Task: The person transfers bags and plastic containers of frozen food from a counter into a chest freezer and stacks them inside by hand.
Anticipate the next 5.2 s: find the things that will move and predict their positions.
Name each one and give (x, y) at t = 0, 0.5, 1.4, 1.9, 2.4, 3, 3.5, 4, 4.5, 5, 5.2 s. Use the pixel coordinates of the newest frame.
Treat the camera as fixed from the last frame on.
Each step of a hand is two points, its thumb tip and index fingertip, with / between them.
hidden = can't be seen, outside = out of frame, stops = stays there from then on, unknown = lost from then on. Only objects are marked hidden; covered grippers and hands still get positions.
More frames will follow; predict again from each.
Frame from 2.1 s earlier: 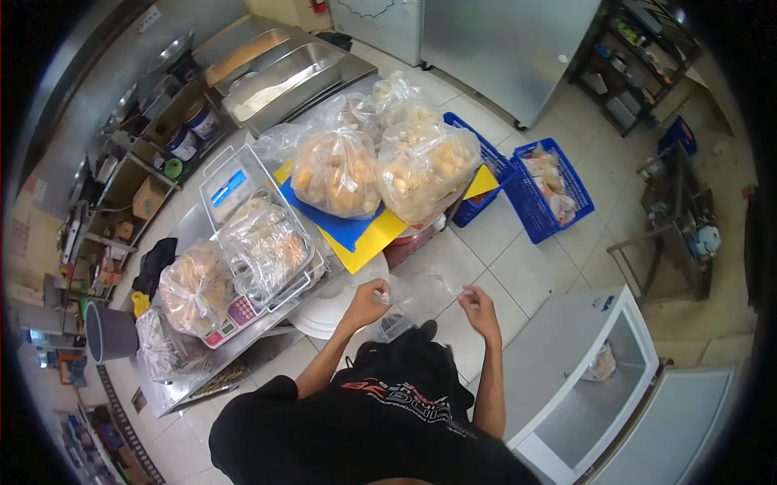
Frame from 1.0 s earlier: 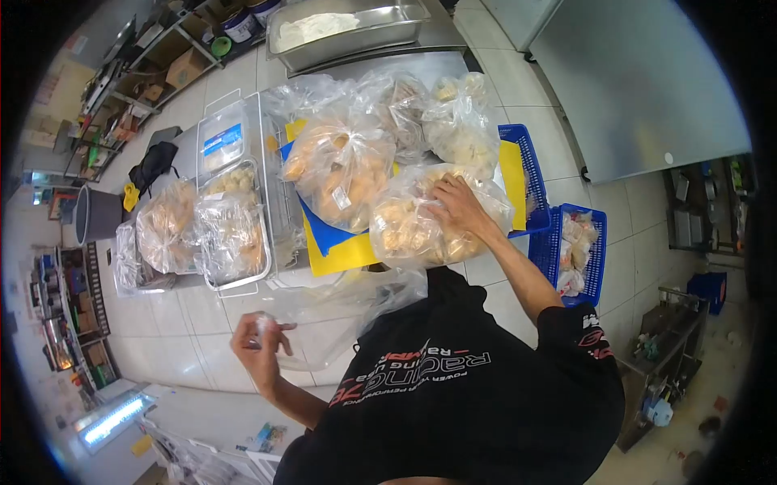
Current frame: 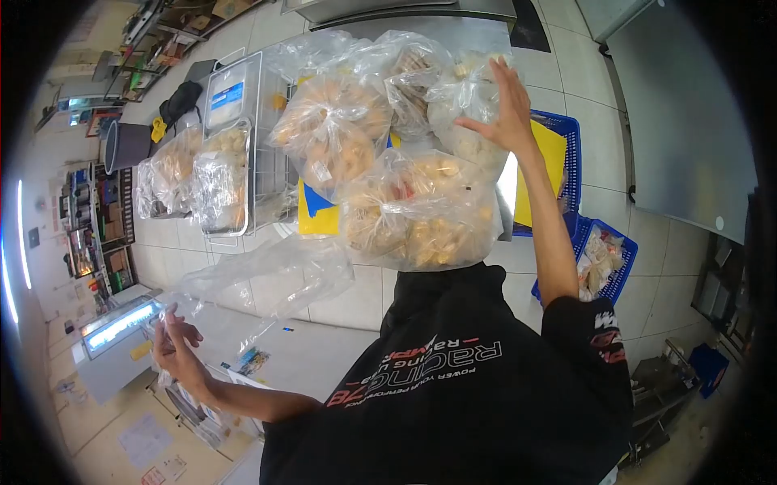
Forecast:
clear plastic carrier bag: (261, 285) (244, 296) (198, 321) (216, 354) (254, 352) (242, 348) (276, 412) (253, 407) (214, 354) (197, 263) (211, 209)
bag of orange nuggets: (334, 130) (334, 130) (334, 130) (332, 138) (299, 160) (288, 329) (307, 386) (283, 378) (236, 335) (227, 260) (237, 212)
left hand: (168, 316)/(171, 302) (166, 355)/(163, 337) (160, 394)/(156, 389) (182, 412)/(178, 411) (229, 370)/(226, 366) (232, 363)/(213, 341) (314, 386)/(292, 369) (293, 410)/(290, 397) (276, 367)/(266, 356) (239, 267)/(225, 242) (263, 221)/(249, 198)
right hand: (466, 112)/(491, 69) (488, 98)/(487, 88) (398, 231)/(373, 200) (325, 122)/(303, 105) (267, 126)/(258, 118) (226, 336)/(226, 341) (280, 395)/(263, 384) (232, 416)/(223, 411) (154, 341)/(152, 338) (141, 273)/(135, 245) (152, 218)/(152, 180)

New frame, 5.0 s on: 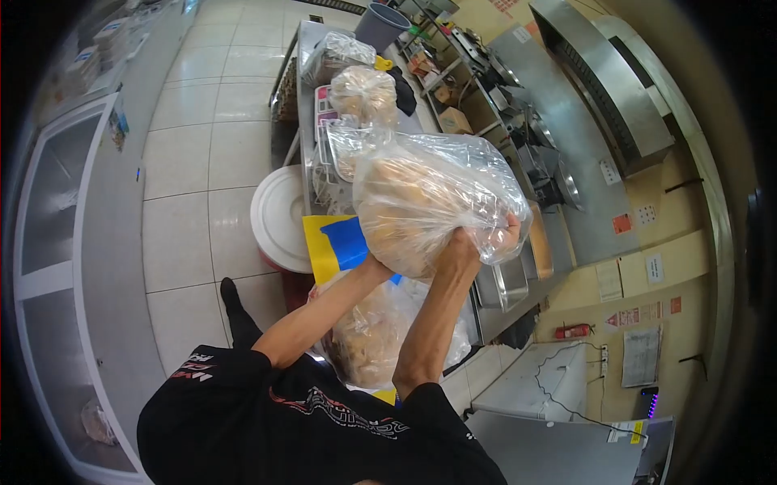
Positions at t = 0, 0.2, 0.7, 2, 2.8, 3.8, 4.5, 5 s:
clear plastic carrier bag: (439, 200) (461, 219) (464, 226) (451, 231) (431, 252) (441, 235) (439, 220) (438, 210)
bag of orange nuggets: (415, 212) (440, 226) (458, 232) (420, 246) (391, 247) stops
bag of pale food balls: (452, 339) (452, 339) (452, 339) (452, 339) (452, 339) (440, 347) (441, 228) (430, 220)
left hand: (395, 214)/(415, 206) (417, 234)/(428, 223) (411, 237)/(413, 243) (437, 181)/(433, 180) (480, 217)/(473, 213) (453, 193)/(449, 188) (434, 175)/(448, 153) (437, 176)/(454, 148)
right hand: (502, 205)/(503, 196) (517, 227)/(518, 220) (509, 225)/(505, 225) (519, 250)/(505, 255) (385, 225)/(383, 224) (464, 350)/(476, 352) (513, 247)/(514, 243) (457, 240)/(460, 238)

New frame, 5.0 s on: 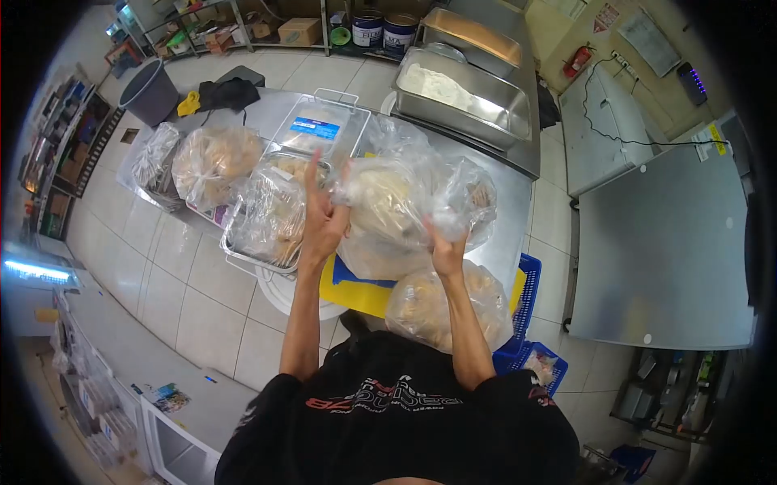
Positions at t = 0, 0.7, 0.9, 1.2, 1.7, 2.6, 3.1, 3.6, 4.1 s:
clear plastic carrier bag: (386, 230) (404, 213) (397, 230) (399, 228) (395, 222) (440, 263) (440, 246) (468, 291) outside
bag of pale food balls: (388, 200) (399, 244) (399, 244) (399, 244) (399, 244) (399, 244) (419, 244) (430, 295) (371, 441)
left hand: (341, 208)/(313, 155) (354, 198)/(355, 182) (342, 181)/(341, 165) (371, 201)/(373, 195) (363, 229)/(349, 214) (448, 227)/(435, 188) (414, 209)/(414, 206) (427, 325)/(421, 359) outside
right hand: (436, 220)/(435, 208) (410, 168)/(427, 154) (374, 222)/(370, 190) (380, 227)/(379, 207) (450, 209)/(474, 174) (435, 214)/(435, 228) (468, 334)/(474, 316) (512, 321)/(515, 315) (500, 296)/(502, 299)

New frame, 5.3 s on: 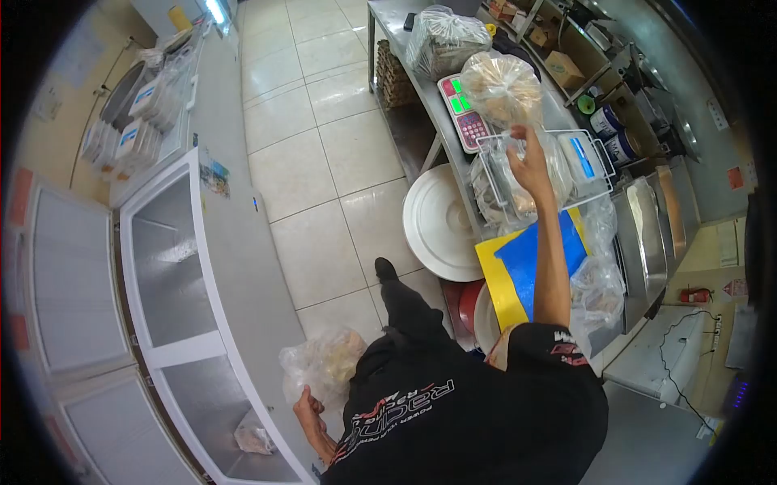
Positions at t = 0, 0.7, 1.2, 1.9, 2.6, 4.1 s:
clear plastic carrier bag: (323, 367) (324, 272) (301, 337) outside (210, 480) (256, 451)
bag of pale food balls: (333, 363) (330, 295) (315, 334) (296, 475) (225, 468) (262, 447)
knotted bag of tan food pieces: (501, 91) (536, 91) (470, 69) (258, 244) (226, 296) (239, 277)
left hand: (306, 385)/(308, 403) (321, 304)/(328, 324) (320, 349)/(339, 363) outside outside (267, 458)/(269, 458)
right hand: (510, 147)/(515, 129) (531, 46)/(533, 44) (431, 42)/(435, 42) (164, 311)/(162, 308) (155, 349)/(155, 346) (160, 366)/(165, 368)

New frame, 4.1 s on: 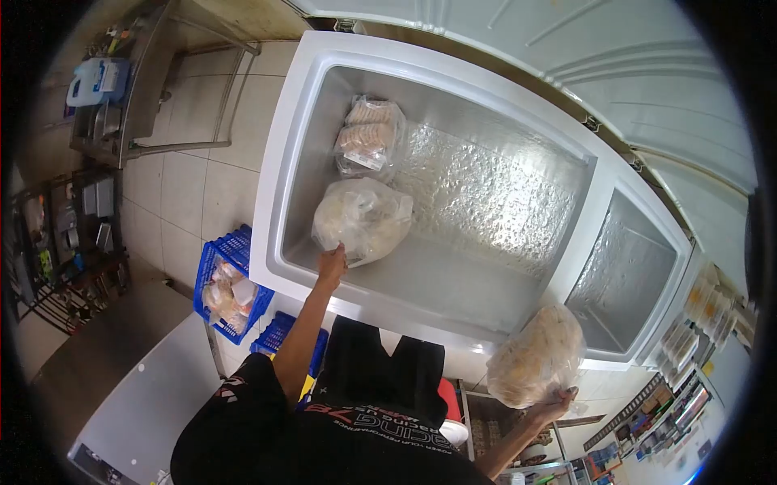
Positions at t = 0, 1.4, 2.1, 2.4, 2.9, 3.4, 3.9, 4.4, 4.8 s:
knotted bag of tan food pieces: (537, 358) (538, 352) (547, 345) (541, 347) (521, 335) (400, 238) (349, 212) (359, 217) (359, 217)
left hand: (343, 242)/(346, 258) (417, 218)/(422, 211) (405, 216)/(406, 201) (401, 215)/(404, 197) (417, 257)/(422, 243) (355, 276)/(349, 255) (310, 272)/(292, 247) (266, 305)/(261, 294) (325, 386)/(324, 384)
right hand: (574, 391)/(565, 396) (570, 373)/(572, 369) (546, 357)/(551, 359) (545, 358)/(550, 361) (538, 345)/(556, 344) (403, 295)/(414, 282) (334, 246)/(328, 234) (391, 220)/(409, 215) (396, 239)/(404, 223)

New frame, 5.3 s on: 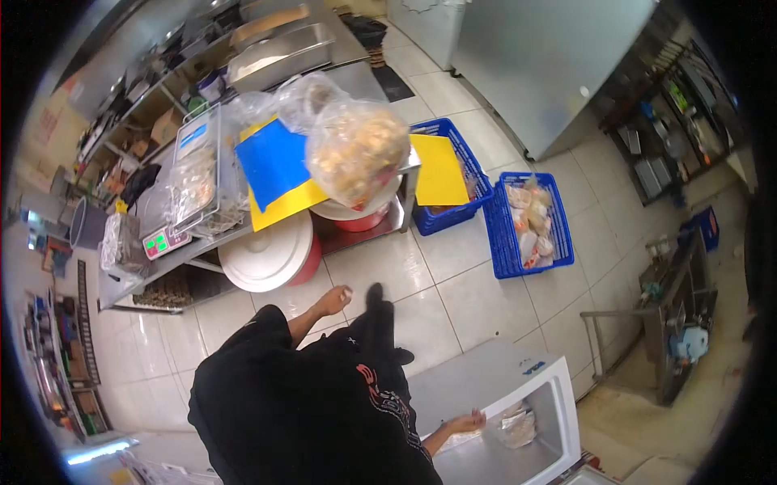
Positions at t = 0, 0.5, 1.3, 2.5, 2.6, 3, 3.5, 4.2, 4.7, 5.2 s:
large bag of yellow food pieces: (357, 152) (362, 151) (482, 354) (529, 438) (529, 438) (527, 435) (524, 439) (522, 438) (522, 438) hidden
left hand: (349, 300)/(350, 292) (350, 116)/(348, 120) (503, 380)/(488, 379) (523, 465)/(530, 473) (514, 468)/(517, 476) (520, 452)/(524, 463) (520, 453)/(526, 466) (498, 388)/(491, 390) (481, 371)/(481, 371) (361, 285)/(362, 288)
right hand: (482, 417)/(482, 414) (375, 216)/(378, 212) (464, 389)/(463, 391) (518, 436)/(503, 446) (516, 437)/(503, 448) (498, 445)/(492, 443) (475, 456)/(470, 457) (412, 337)/(406, 327) (454, 293)/(453, 289) (414, 226)/(418, 227)

